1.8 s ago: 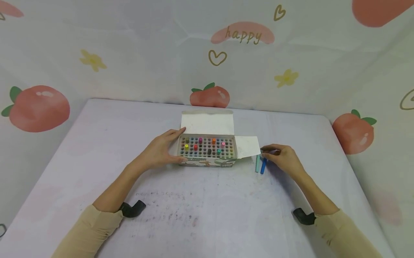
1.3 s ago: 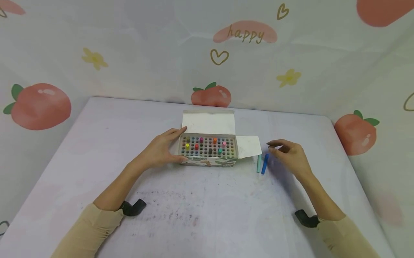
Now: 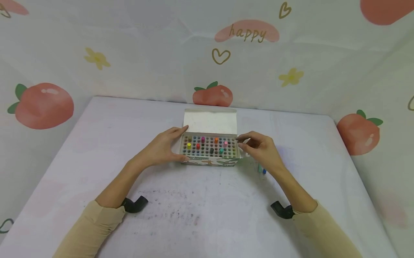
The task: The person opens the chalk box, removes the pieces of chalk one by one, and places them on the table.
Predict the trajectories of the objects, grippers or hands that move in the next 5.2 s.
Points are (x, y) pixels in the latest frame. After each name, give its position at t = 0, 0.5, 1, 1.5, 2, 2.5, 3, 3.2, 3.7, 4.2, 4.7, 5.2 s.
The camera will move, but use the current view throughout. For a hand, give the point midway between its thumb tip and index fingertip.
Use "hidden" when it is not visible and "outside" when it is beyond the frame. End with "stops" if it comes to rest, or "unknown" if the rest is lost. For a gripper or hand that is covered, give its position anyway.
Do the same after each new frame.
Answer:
pink chalk: (225, 144) (225, 144) (226, 144) (226, 144) (227, 143) (228, 141) (231, 139) (235, 139) (246, 142) (259, 147) (262, 152) (261, 157)
right hand: (237, 143) (229, 143) (224, 145) (223, 145) (225, 143) (226, 140) (232, 135) (236, 134) (248, 135) (261, 138) (264, 143) (262, 146)

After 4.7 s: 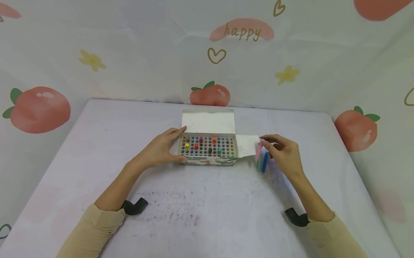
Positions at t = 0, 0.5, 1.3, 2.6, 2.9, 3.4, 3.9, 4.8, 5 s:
pink chalk: (259, 150) (258, 156) (257, 162) (246, 161) stops
right hand: (261, 141) (260, 145) (259, 147) (262, 148) (266, 142) (262, 139) (250, 139) (225, 146) (220, 148)

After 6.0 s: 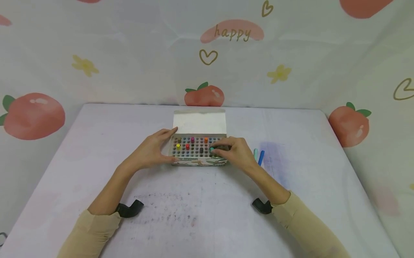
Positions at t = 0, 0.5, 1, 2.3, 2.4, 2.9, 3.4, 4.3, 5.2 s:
teal green chalk: (212, 150) (211, 149) (218, 141) (248, 146) (249, 148) (247, 154) (248, 158) stops
right hand: (210, 150) (209, 147) (219, 134) (251, 136) (251, 136) (250, 142) (250, 145) (253, 142) (234, 134)

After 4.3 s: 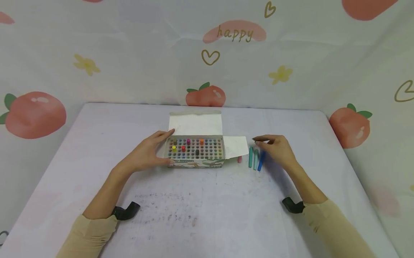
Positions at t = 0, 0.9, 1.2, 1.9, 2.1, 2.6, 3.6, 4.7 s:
right hand: (254, 141) (236, 134) (222, 134) (206, 137) (204, 138) (198, 140) (195, 140) (197, 135)

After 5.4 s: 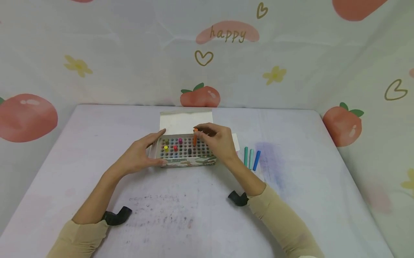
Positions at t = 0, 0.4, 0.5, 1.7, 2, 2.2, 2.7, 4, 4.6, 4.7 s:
orange chalk: (195, 138) (205, 135) (208, 135) (242, 145) (245, 149) (245, 151) (242, 155) (234, 155) stops
right hand: (193, 132) (203, 127) (207, 126) (244, 132) (247, 136) (247, 138) (245, 143) (244, 140) (238, 136) (236, 136)

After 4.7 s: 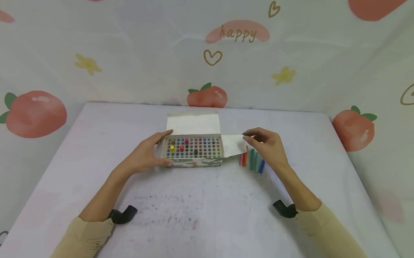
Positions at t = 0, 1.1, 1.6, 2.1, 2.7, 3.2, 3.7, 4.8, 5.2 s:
dark brown chalk: (195, 152) (195, 152) (195, 152) (196, 151) (195, 151) (197, 149) (200, 145) (237, 145) (248, 150)
right hand: (244, 137) (202, 144) (195, 151) (193, 152) (192, 150) (193, 146) (199, 140) (239, 136) (251, 139)

